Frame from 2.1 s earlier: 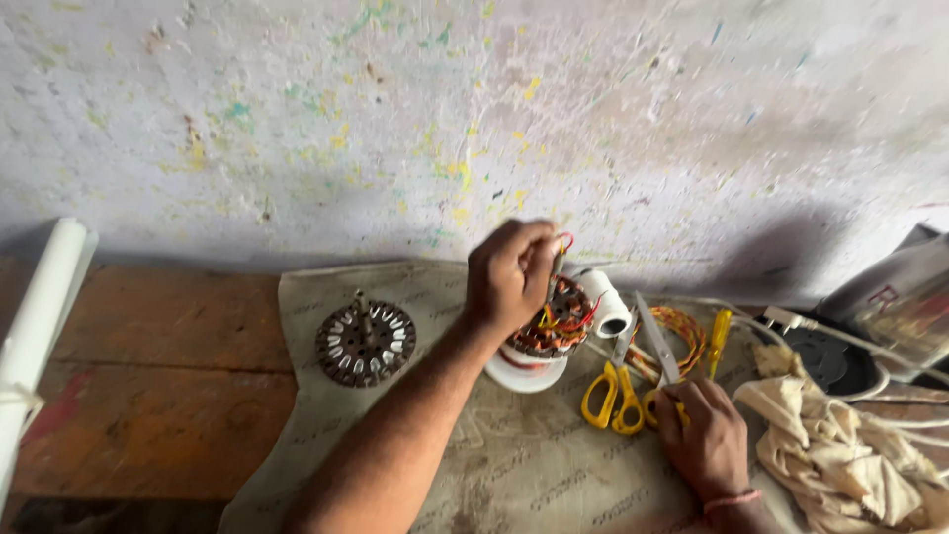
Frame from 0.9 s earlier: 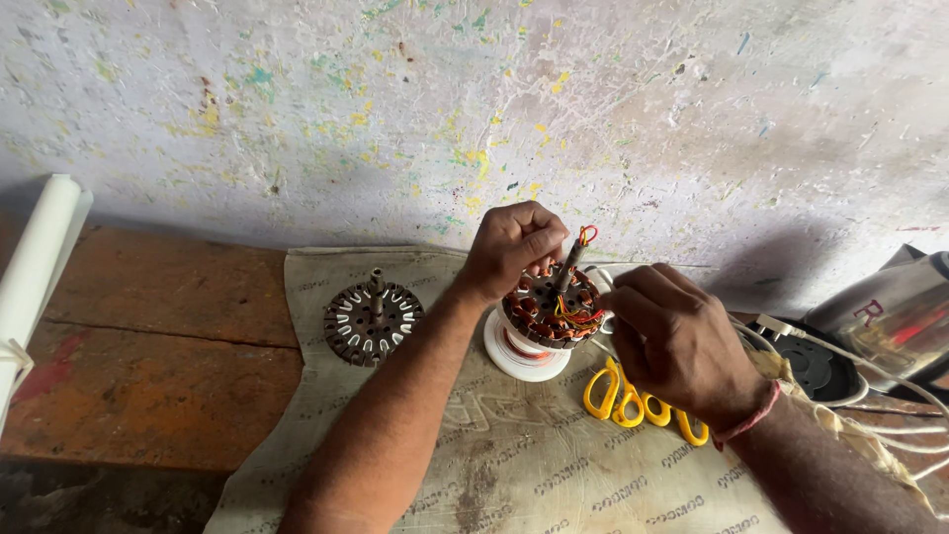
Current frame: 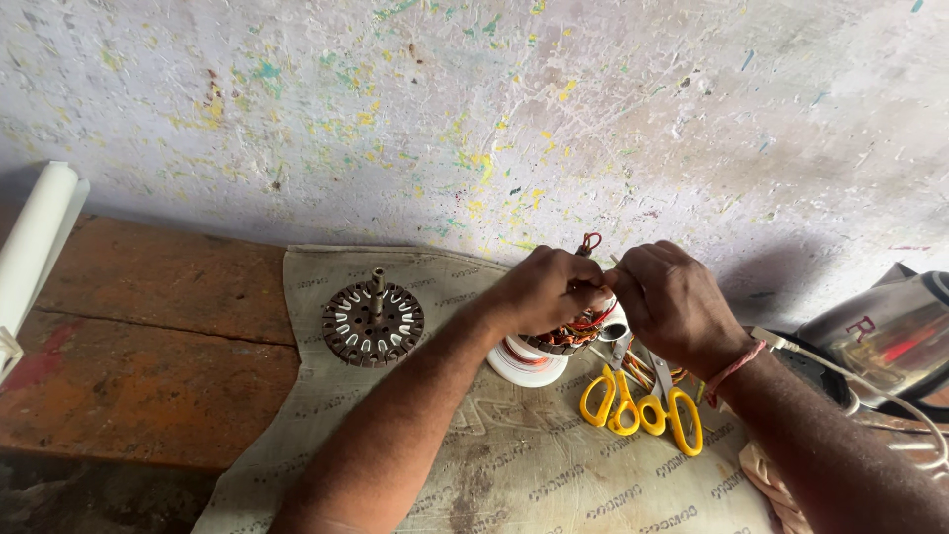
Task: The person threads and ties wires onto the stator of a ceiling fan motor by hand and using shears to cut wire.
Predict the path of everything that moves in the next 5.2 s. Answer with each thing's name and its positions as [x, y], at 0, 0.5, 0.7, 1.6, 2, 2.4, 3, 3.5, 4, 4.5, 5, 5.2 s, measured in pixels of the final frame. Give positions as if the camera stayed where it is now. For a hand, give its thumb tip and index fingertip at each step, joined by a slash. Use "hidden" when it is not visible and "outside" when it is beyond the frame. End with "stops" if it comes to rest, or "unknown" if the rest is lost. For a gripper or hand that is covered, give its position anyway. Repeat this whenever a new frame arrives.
thin cream insulation sleeve: hidden [607, 273] [614, 277] [648, 257] [665, 247] [662, 250] [661, 252] [647, 274] [623, 290] [621, 283] [611, 295] [601, 296]
left hand: [604, 298]/[601, 293] [606, 300]/[593, 290] [606, 293]/[604, 283] [601, 290]/[603, 287] [597, 292]/[596, 288] [598, 290]/[597, 287] [597, 291]/[597, 289] [599, 297]/[601, 286] [590, 299]/[600, 278] [583, 300]/[597, 273] stops
right hand: [614, 277]/[627, 286] [618, 272]/[643, 292] [620, 262]/[645, 300] [647, 262]/[655, 283] [658, 254]/[683, 230] [651, 261]/[665, 219] [650, 262]/[660, 223] [637, 277]/[639, 273] [608, 299]/[608, 286] [610, 293]/[604, 283] [599, 313]/[604, 287] [628, 294]/[625, 287]

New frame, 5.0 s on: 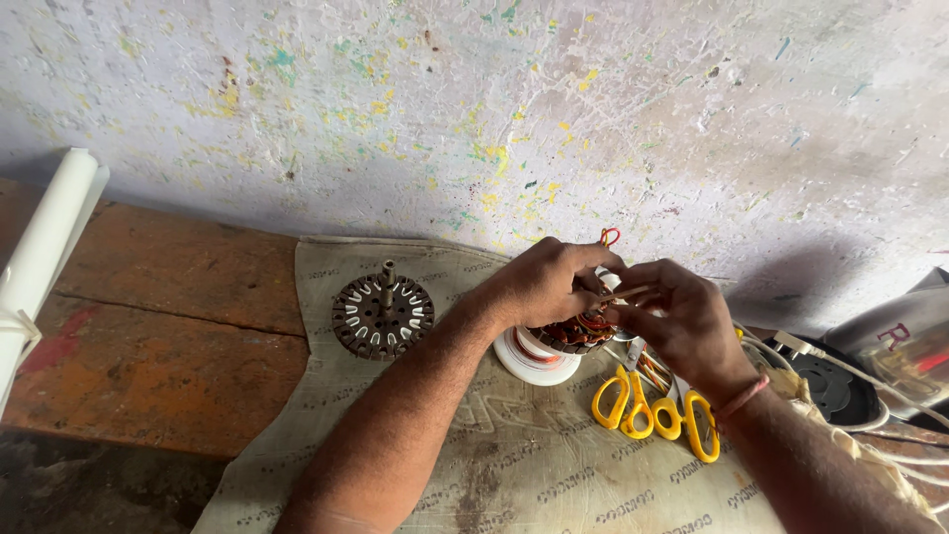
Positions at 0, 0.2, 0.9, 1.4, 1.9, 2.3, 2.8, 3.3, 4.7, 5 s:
left hand: [601, 306]/[616, 269] [596, 302]/[613, 273] [597, 306]/[600, 291] [615, 311]/[608, 295] [605, 311]/[598, 292] [597, 277]/[585, 298] [593, 341]/[593, 320] [603, 320]/[592, 317] [604, 279]/[606, 276] [604, 280]/[601, 281]
right hand: [613, 313]/[619, 285] [644, 294]/[641, 286] [641, 279]/[648, 274] [622, 303]/[622, 280] [665, 285]/[676, 263] [664, 383]/[659, 375] [672, 361]/[673, 352] [668, 376]/[666, 363] [629, 290]/[617, 263] [636, 278]/[630, 267]

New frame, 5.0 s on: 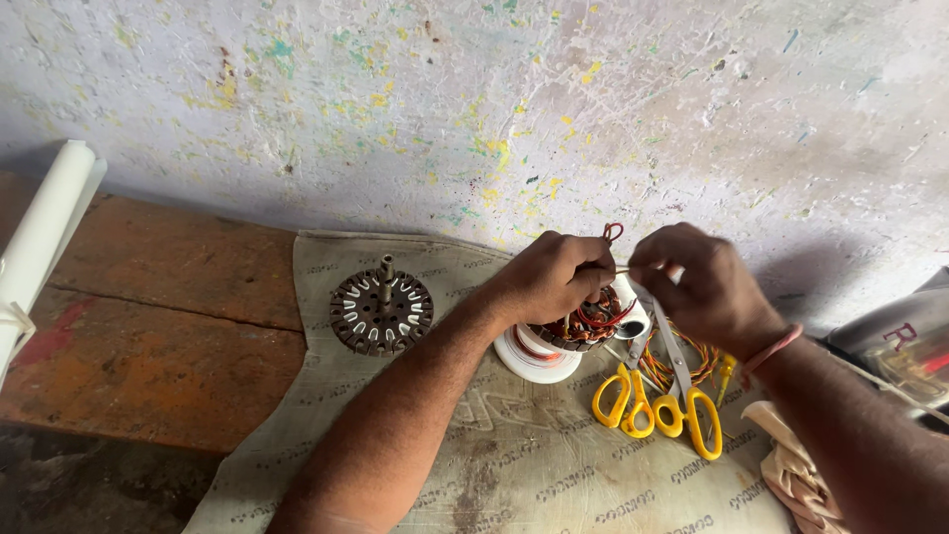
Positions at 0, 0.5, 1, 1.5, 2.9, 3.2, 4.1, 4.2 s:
thin cream insulation sleeve: [624, 268] hidden hidden hidden [675, 251] [663, 261] [613, 291] [610, 288]
left hand: [605, 278]/[602, 279] [604, 272]/[602, 279] [615, 284]/[608, 275] [618, 284]/[610, 281] [619, 284]/[610, 280] [621, 286]/[613, 279] [594, 305]/[594, 298] [591, 306]/[589, 299]
right hand: [637, 276]/[632, 265] [633, 284]/[622, 261] [635, 268]/[639, 268] [682, 224]/[666, 249] [681, 250]/[704, 214] [668, 261]/[683, 228] [629, 283]/[635, 255] [619, 292]/[626, 265]

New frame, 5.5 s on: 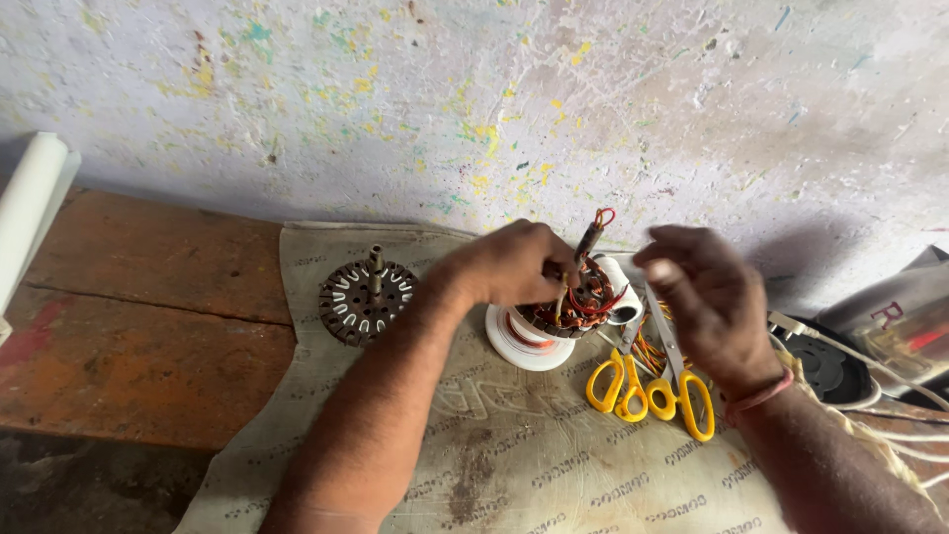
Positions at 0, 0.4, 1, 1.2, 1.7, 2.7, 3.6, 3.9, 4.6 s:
large yellow-handled shears: [678, 368] [671, 360] [710, 370] [707, 372] stops
thin cream insulation sleeve: hidden hidden hidden hidden hidden [663, 384] [610, 233] [610, 229] [617, 251]
left hand: [559, 296]/[573, 288] [566, 275]/[574, 271] [578, 268]/[578, 266] [574, 273]/[581, 270] [595, 315]/[594, 296] [603, 262]/[602, 249] [610, 281]/[592, 267] stops
right hand: [650, 272]/[647, 258] [649, 379]/[646, 368] [663, 379]/[660, 375] [667, 382]/[665, 372] [656, 382]/[653, 371] [645, 378]/[650, 370] [619, 276]/[609, 254] [621, 263]/[632, 257] [626, 232]/[644, 258]

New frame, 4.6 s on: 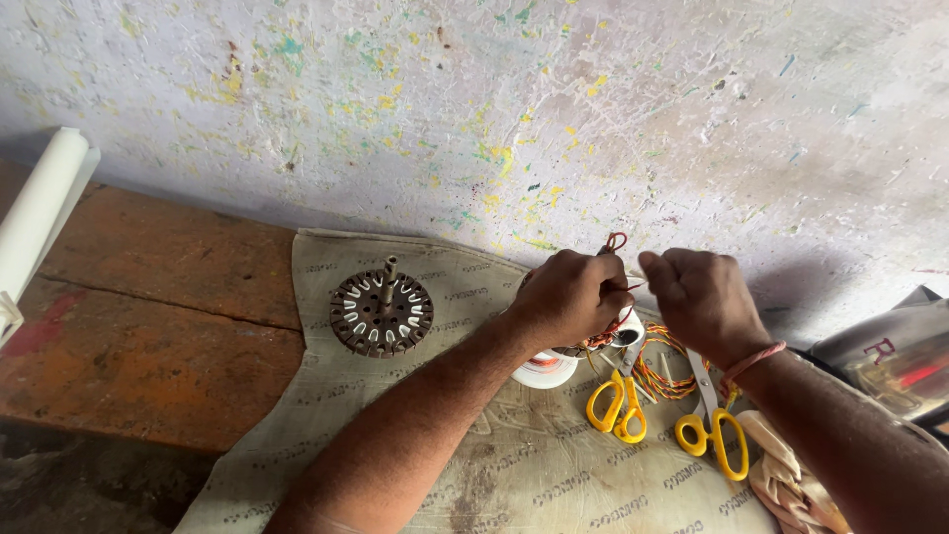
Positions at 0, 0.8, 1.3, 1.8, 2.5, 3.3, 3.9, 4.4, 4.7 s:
thin cream insulation sleeve: [635, 274] [682, 257] [679, 260] [670, 267] [648, 289] [629, 297] [627, 291] [626, 287] [609, 305]
left hand: [628, 299]/[616, 292] [626, 294]/[623, 290] [626, 295]/[622, 292] [627, 298]/[624, 292] [600, 310]/[608, 287] [600, 312]/[611, 294] [596, 303]/[607, 293] [630, 297]/[619, 282] [603, 312]/[608, 305]
right hand: [645, 257]/[660, 283] [664, 277]/[678, 273] [660, 277]/[683, 277] [653, 282]/[683, 269] [636, 300]/[637, 300] [640, 310]/[641, 286] [650, 293]/[649, 282] [643, 284]/[650, 281] [653, 287]/[661, 289]

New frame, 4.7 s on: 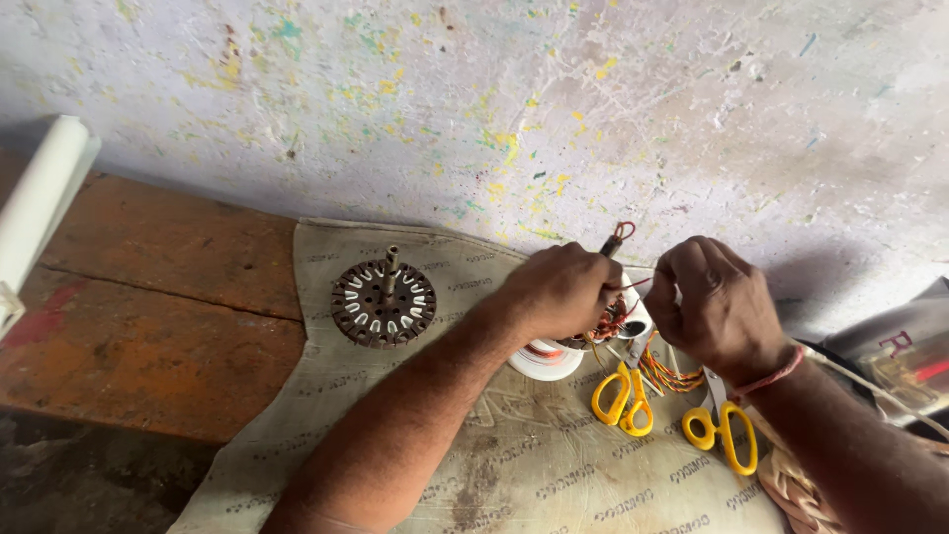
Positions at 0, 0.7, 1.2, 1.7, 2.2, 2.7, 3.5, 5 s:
copper-wound fan stator with lead wires: [584, 313] [582, 311] [573, 300] [573, 290] [581, 276] stops
thin cream insulation sleeve: [615, 292] [583, 326] hidden hidden hidden hidden hidden hidden
left hand: [609, 298]/[614, 291] [600, 282]/[604, 286] [623, 310]/[621, 297] [632, 294]/[626, 288] [646, 276]/[643, 251] [631, 274]/[626, 276] [635, 280]/[626, 278] [639, 284]/[619, 289]
right hand: [661, 273]/[671, 274] [674, 363]/[666, 368] [686, 356]/[675, 349] [654, 289]/[652, 258] [640, 294]/[640, 275] [659, 279]/[653, 275] [655, 274]/[645, 279] [674, 271]/[686, 240]

